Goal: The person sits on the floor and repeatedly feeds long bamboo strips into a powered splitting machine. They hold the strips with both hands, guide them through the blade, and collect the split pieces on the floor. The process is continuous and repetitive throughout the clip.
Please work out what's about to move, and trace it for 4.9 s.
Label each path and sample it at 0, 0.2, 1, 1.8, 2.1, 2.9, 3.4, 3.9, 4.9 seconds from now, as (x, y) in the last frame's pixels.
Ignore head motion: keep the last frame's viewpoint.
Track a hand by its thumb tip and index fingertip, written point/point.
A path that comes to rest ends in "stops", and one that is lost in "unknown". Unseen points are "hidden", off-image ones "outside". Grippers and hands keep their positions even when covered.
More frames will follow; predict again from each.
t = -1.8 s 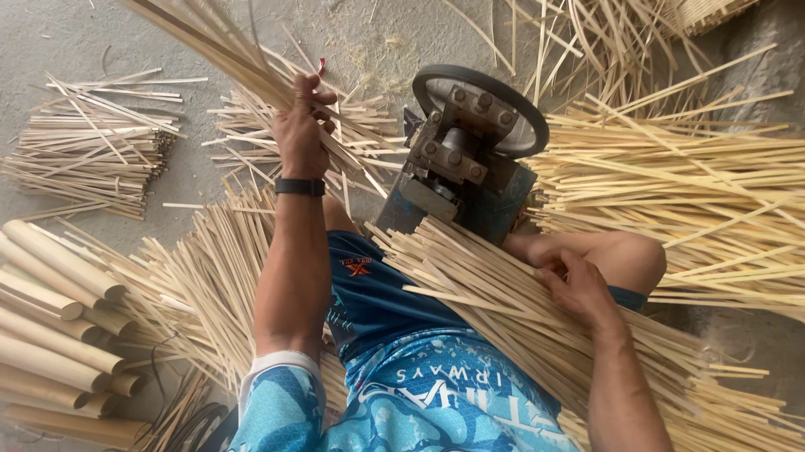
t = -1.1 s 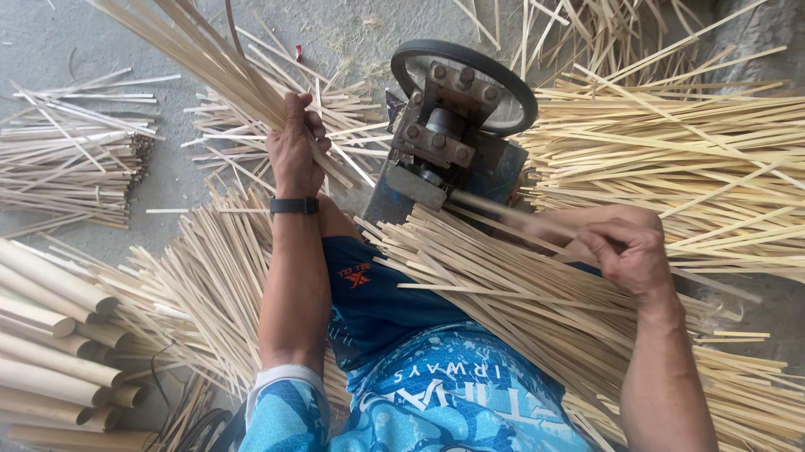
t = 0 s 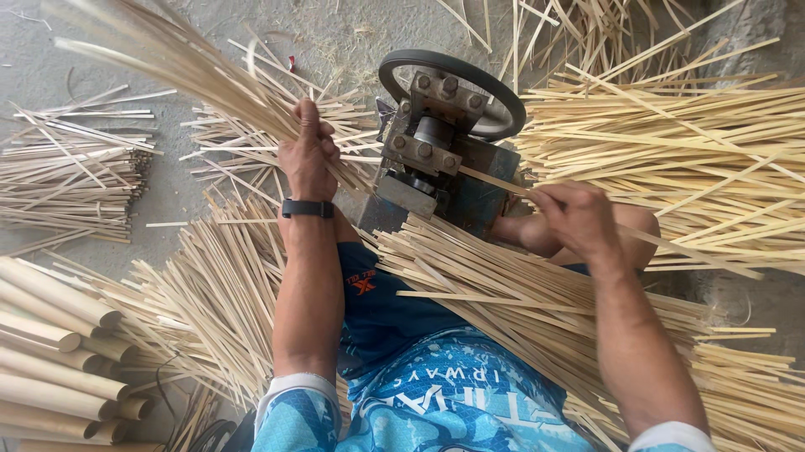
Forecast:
bundle of split bamboo strips: (239, 94) (240, 85) (249, 80) (259, 78) (264, 80) (273, 84) (270, 84) (274, 87) (299, 102)
thin bamboo strip: (604, 223) (520, 189) hidden hidden hidden hidden hidden hidden hidden
thin bamboo strip: hidden hidden hidden (591, 243) (609, 235) hidden hidden hidden hidden
thin bamboo strip: hidden hidden hidden hidden hidden (583, 247) (553, 206) hidden hidden
left hand: (308, 105)/(312, 104) (320, 105)/(322, 107) (320, 104)/(325, 113) (328, 106)/(331, 107) (332, 106)/(336, 108) (337, 110)/(340, 112) (335, 110)/(337, 110) (337, 111)/(340, 115) (357, 104)/(360, 120)
right hand: (533, 195)/(533, 191) (519, 190)/(521, 186) (532, 263)/(534, 258) (563, 240)/(564, 232) (569, 215)/(572, 216) (554, 245)/(555, 242) (514, 194)/(518, 188) (536, 247)/(534, 241) (517, 205)/(526, 199)

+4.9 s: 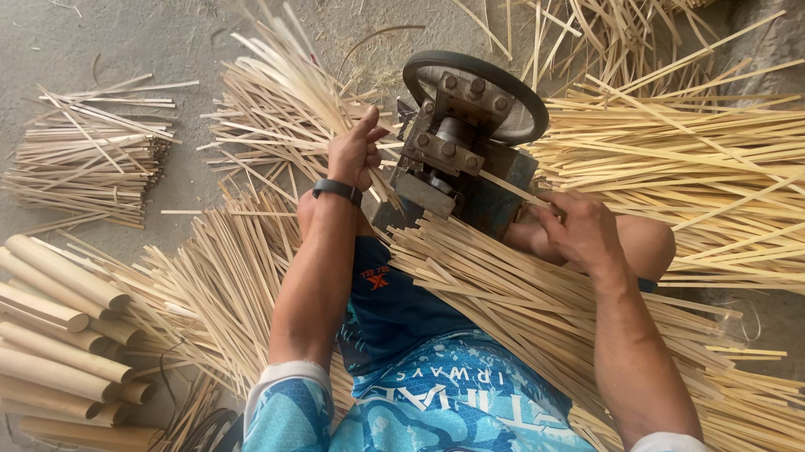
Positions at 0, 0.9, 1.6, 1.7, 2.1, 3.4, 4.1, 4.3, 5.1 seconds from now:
bundle of split bamboo strips: (317, 98) (135, 148) (319, 80) (316, 82) (241, 94) (269, 96) (285, 86) (294, 90) (279, 92)
thin bamboo strip: hidden (602, 259) (384, 128) hidden hidden hidden hidden hidden hidden
thin bamboo strip: hidden hidden hidden hidden hidden hidden (634, 239) (598, 230) hidden
left hand: (374, 103)/(375, 120) (186, 126)/(200, 109) (363, 98)/(373, 104) (356, 97)/(371, 103) (294, 101)/(322, 105) (317, 105)/(327, 106) (347, 105)/(346, 109) (351, 105)/(351, 112) (324, 111)/(324, 102)
right hand: (529, 213)/(538, 207) (564, 237)/(566, 230) (531, 247)/(531, 234) (525, 266)/(529, 260) (557, 225)/(559, 218) (549, 254)/(552, 247) (556, 211)/(555, 199) (528, 205)/(529, 193) (533, 270)/(537, 250)

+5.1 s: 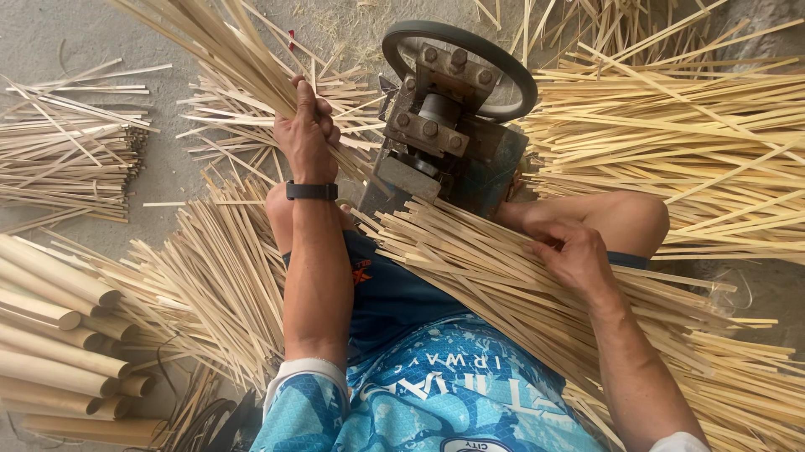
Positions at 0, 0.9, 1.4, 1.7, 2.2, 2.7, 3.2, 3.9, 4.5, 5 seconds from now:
bundle of split bamboo strips: (252, 65) (289, 54) (230, 59) (225, 68) (258, 63) (489, 122) (350, 106) (209, 98) (244, 67) (272, 53)
thin bamboo strip: hidden hidden (568, 247) (607, 234) (615, 245) (672, 131) (627, 138) hidden hidden hidden
thin bamboo strip: hidden hidden hidden hidden hidden hidden hidden hidden (605, 233) (503, 162)
left hand: (301, 85)/(301, 75) (345, 79)/(355, 86) (288, 77)/(310, 79) (284, 84)/(305, 84) (323, 96)/(333, 108) (476, 224)/(479, 211) (408, 206)/(410, 206) (287, 141)/(303, 132) (289, 76)/(298, 87) (340, 76)/(334, 74)
right hand: (528, 246)/(532, 225) (535, 189)/(539, 170) (537, 236)/(539, 227) (559, 218)/(567, 212) (560, 226)/(561, 216) (512, 197)/(537, 170) (662, 126)/(683, 126) (516, 242)/(518, 230) (579, 215)/(572, 215) (521, 169)/(518, 167)

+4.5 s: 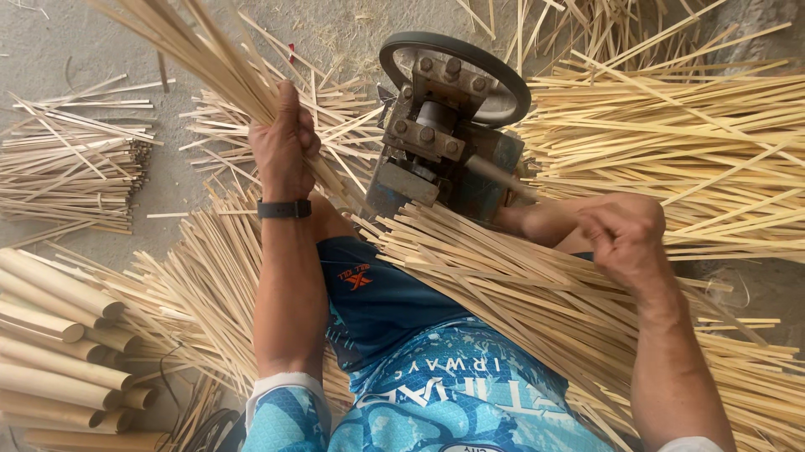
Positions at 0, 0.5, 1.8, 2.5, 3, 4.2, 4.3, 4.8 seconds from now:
bundle of split bamboo strips: (239, 78) (267, 64) (249, 85) (284, 70) (291, 63) (193, 102) (160, 100) (145, 1)
thin bamboo strip: (604, 236) (499, 166) hidden hidden hidden hidden hidden hidden
thin bamboo strip: hidden hidden hidden (522, 172) (341, 86) hidden hidden hidden
left hand: (284, 86)/(293, 96) (334, 85)/(329, 84) (298, 85)/(312, 101) (342, 88)/(345, 92) (315, 57)/(335, 68) (243, 92)/(243, 89) (213, 92)/(215, 87) (218, 37)/(252, 17)
right hand: (576, 218)/(570, 218) (517, 173)/(514, 171) (560, 182)/(565, 175) (516, 171)/(513, 168) (511, 215)/(510, 199) (526, 162)/(533, 161) (524, 153)/(532, 151) (419, 70)/outside

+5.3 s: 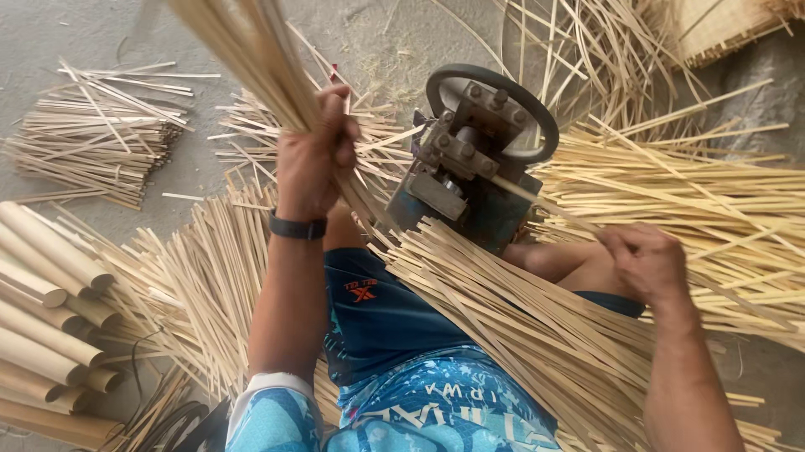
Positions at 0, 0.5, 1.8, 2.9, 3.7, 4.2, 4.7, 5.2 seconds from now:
bundle of split bamboo strips: (277, 88) (346, 77) (327, 89) (534, 113) (310, 88) (326, 103) (340, 97) (344, 105)
thin bamboo strip: (623, 244) (508, 193) hidden hidden hidden hidden hidden hidden
thin bamboo strip: hidden hidden hidden (614, 154) (525, 206) hidden hidden hidden
thin bamboo strip: hidden hidden hidden hidden hidden (578, 274) (579, 243) hidden
left hand: (337, 101)/(351, 92) (389, 96)/(392, 105) (383, 112)/(378, 126) (527, 190)/(537, 186) (356, 106)/(361, 113) (366, 114)/(370, 120) (386, 116)/(386, 115) (385, 114)/(386, 116)
right hand: (592, 231)/(595, 231) (537, 209)/(540, 205) (561, 227)/(559, 229) (590, 157)/(574, 164) (534, 215)/(538, 206) (560, 275)/(559, 270) (547, 228)/(549, 222) (519, 286)/(524, 284)

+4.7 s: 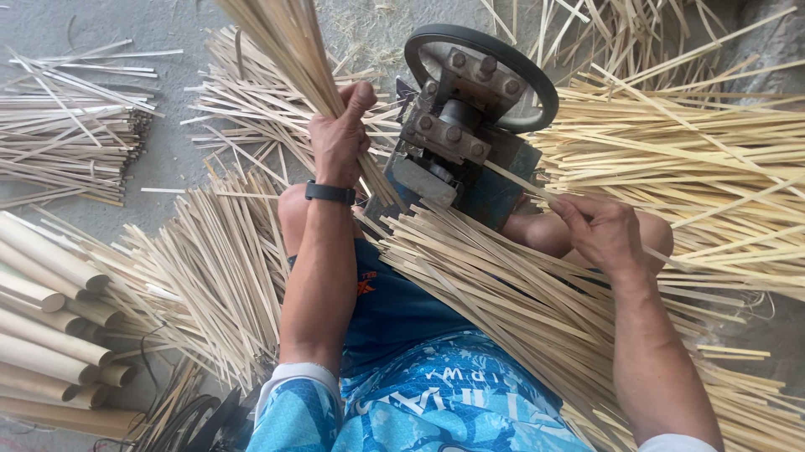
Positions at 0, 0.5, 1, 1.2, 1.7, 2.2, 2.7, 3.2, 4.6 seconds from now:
bundle of split bamboo strips: (308, 69) (315, 78) (310, 72) (309, 74) (314, 83) (311, 78) (312, 69) (365, 47) (288, 69)
thin bamboo strip: hidden hidden (632, 236) (586, 217) hidden hidden hidden hidden hidden
thin bamboo strip: hidden hidden hidden hidden hidden (632, 242) (447, 138) hidden hidden
left hand: (364, 88)/(365, 86) (362, 86)/(366, 86) (358, 83)/(363, 87) (360, 86)/(363, 86) (361, 91)/(362, 91) (361, 89)/(363, 92) (356, 79)/(365, 80) (407, 98)/(421, 94) (340, 82)/(342, 87)
right hand: (554, 204)/(557, 196) (525, 267)/(530, 264) (569, 216)/(574, 207) (529, 191)/(531, 179) (532, 256)/(533, 248) (594, 220)/(597, 219) (548, 193)/(549, 192) (533, 190)/(545, 161) (591, 230)/(581, 227)

